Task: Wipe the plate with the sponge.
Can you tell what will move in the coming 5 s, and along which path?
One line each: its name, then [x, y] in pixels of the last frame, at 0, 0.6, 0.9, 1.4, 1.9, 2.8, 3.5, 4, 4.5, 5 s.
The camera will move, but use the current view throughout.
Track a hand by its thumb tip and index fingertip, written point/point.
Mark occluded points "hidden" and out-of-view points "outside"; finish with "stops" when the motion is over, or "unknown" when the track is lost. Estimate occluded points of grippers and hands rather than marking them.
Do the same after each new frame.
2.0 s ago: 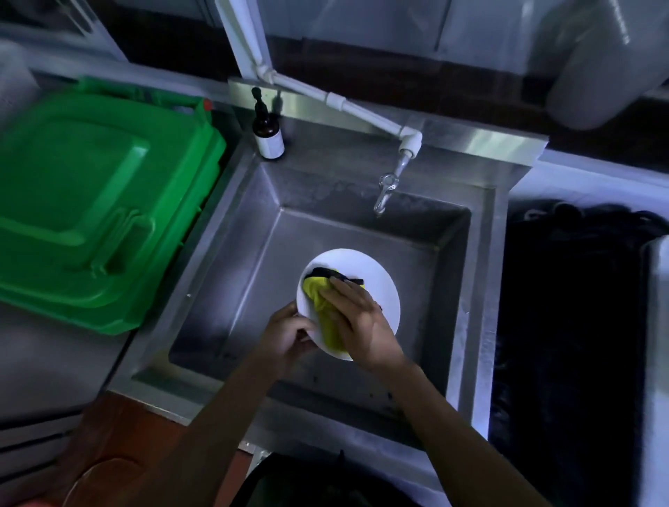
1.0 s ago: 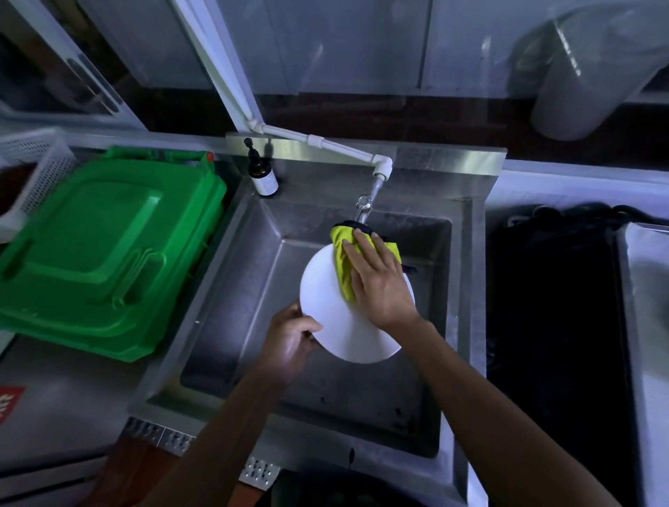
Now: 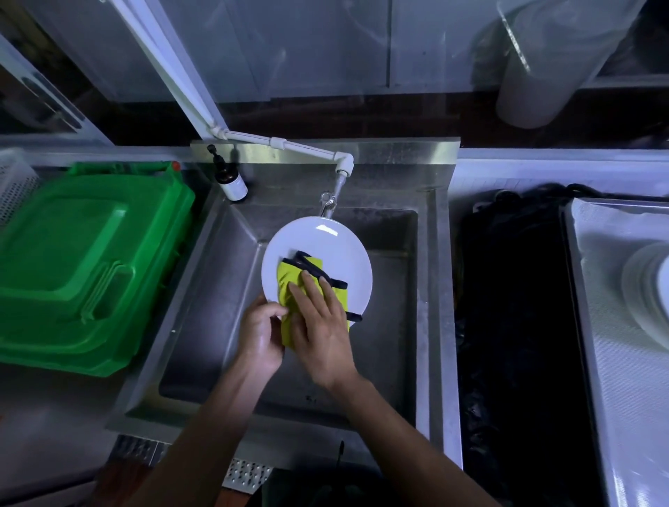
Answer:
white round plate: [317, 275] [306, 293] [318, 313] [324, 316] [320, 316] [307, 282] [305, 286] [296, 307] [299, 326] [312, 301]
yellow cloth with black trim: [308, 296] [346, 293] [351, 280] [296, 291] [300, 283] [321, 292] [344, 290] [342, 298] [320, 295] [344, 282]
left hand: [289, 315]/[299, 285] [278, 328]/[282, 308] [284, 338]/[294, 317] [286, 339]/[296, 322] [281, 341]/[291, 321] [283, 321]/[286, 291] [280, 326]/[281, 298] [259, 335]/[271, 315] [261, 331]/[289, 311] [264, 323]/[265, 311]
right hand: [297, 318]/[294, 285] [338, 305]/[346, 279] [342, 288]/[347, 260] [288, 316]/[279, 275] [295, 293]/[284, 263] [309, 306]/[311, 279] [340, 301]/[356, 275] [341, 289]/[346, 261] [327, 295]/[316, 277] [362, 290]/[354, 277]

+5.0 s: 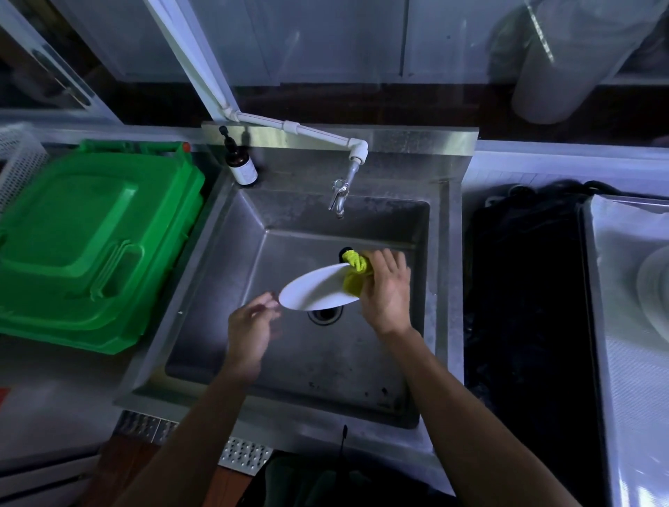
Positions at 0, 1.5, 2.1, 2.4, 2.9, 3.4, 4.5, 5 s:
white round plate: [323, 287] [306, 299] [300, 285] [297, 284] [316, 304] [324, 319] [311, 299] [294, 279]
yellow cloth with black trim: [356, 270] [305, 310] [321, 302] [338, 298] [351, 282] [310, 273] [321, 260] [314, 266]
left hand: [273, 308]/[274, 296] [284, 306]/[286, 289] [280, 295]/[279, 282] [276, 300]/[276, 278] [286, 316]/[293, 293] [298, 324]/[305, 304] [287, 313]/[295, 286] [277, 295]/[282, 271]
right hand: [374, 279]/[366, 265] [305, 310]/[294, 290] [322, 308]/[319, 287] [342, 296]/[342, 276] [355, 266]/[348, 253] [314, 277]/[301, 258] [329, 254]/[324, 236] [313, 280]/[310, 258]

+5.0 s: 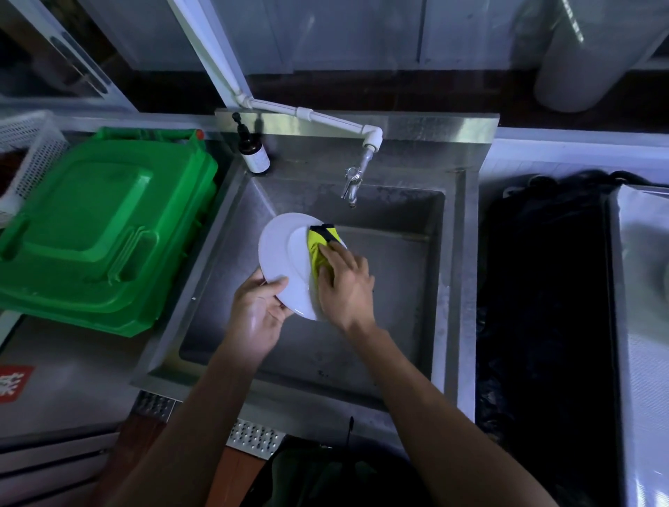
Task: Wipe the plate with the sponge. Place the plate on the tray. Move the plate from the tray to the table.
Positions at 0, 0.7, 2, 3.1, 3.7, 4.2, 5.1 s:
white round plate: [305, 267] [288, 264] [306, 294] [527, 257] outside outside outside
yellow cloth with black trim: [325, 254] [313, 280] [312, 259] [516, 344] outside outside [650, 437]
left hand: [289, 282]/[293, 259] [270, 276]/[273, 263] [290, 290]/[300, 274] [464, 260]/[488, 266] outside outside outside
right hand: [325, 268]/[321, 247] [317, 289]/[316, 267] [308, 249]/[302, 235] [539, 328]/[527, 305] outside outside outside

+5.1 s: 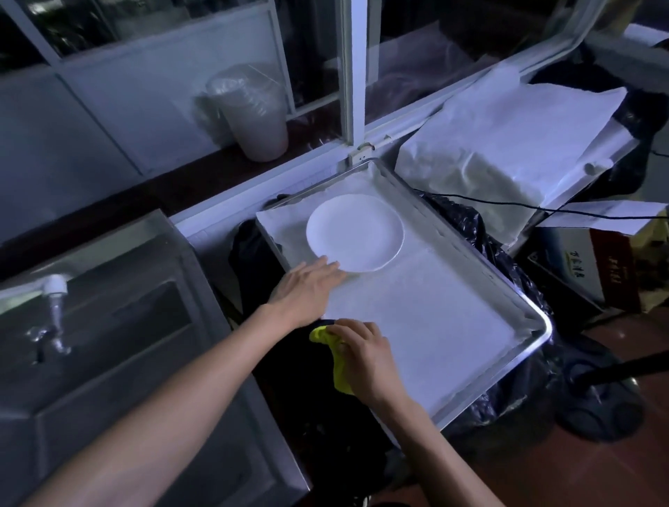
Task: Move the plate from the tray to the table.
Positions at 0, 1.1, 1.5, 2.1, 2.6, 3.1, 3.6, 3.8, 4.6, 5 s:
white round plate: [355, 232] [355, 232] [355, 232] [355, 232] [353, 235] [351, 238] [356, 242] [358, 246] [368, 255] [381, 268]
yellow cloth with black trim: [338, 354] [265, 447] [259, 459] [263, 446] stops
left hand: [324, 285]/[342, 270] [178, 466]/[190, 459] [192, 453]/[196, 434] [289, 316]/[291, 297] [323, 245]/[305, 226] [327, 238]/[305, 222] [331, 247]/[308, 228] [334, 250]/[312, 227] [342, 258]/[320, 235] [355, 266]/[334, 244]
right hand: [337, 343]/[320, 333] [254, 476]/[229, 467] [251, 446]/[243, 422] [362, 304]/[367, 277] [382, 235]/[389, 213] [373, 221]/[380, 199] [378, 225]/[386, 201] [380, 229]/[388, 205] [394, 236]/[400, 213] [407, 253]/[412, 225]

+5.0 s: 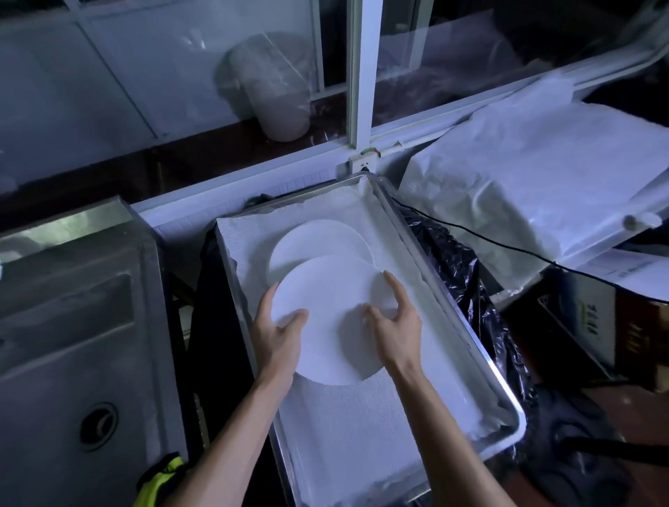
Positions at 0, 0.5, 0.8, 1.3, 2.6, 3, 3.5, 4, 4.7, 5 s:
white round plate: [333, 320] [371, 431] outside outside hidden hidden hidden hidden hidden hidden
left hand: [304, 312]/[282, 282] [340, 407]/[320, 354] outside/[421, 498] outside unknown
right hand: [367, 309]/[383, 273] [407, 430]/[424, 396] outside unknown

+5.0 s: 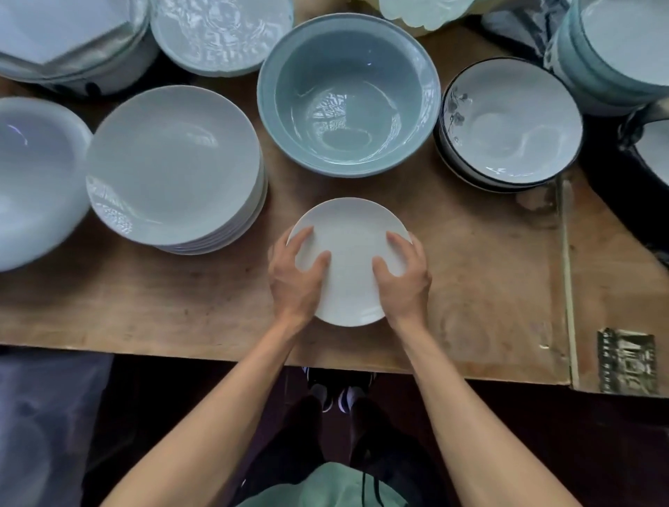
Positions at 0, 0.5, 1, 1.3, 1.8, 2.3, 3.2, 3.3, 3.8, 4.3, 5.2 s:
left hand: [326, 254]/[312, 229] [324, 254]/[312, 229] [399, 291]/[407, 274] [534, 423]/[545, 403] outside outside outside outside outside unknown
right hand: [379, 260]/[388, 237] [378, 260]/[385, 238] [437, 312]/[443, 292] [539, 456]/[549, 433] outside outside outside outside outside unknown

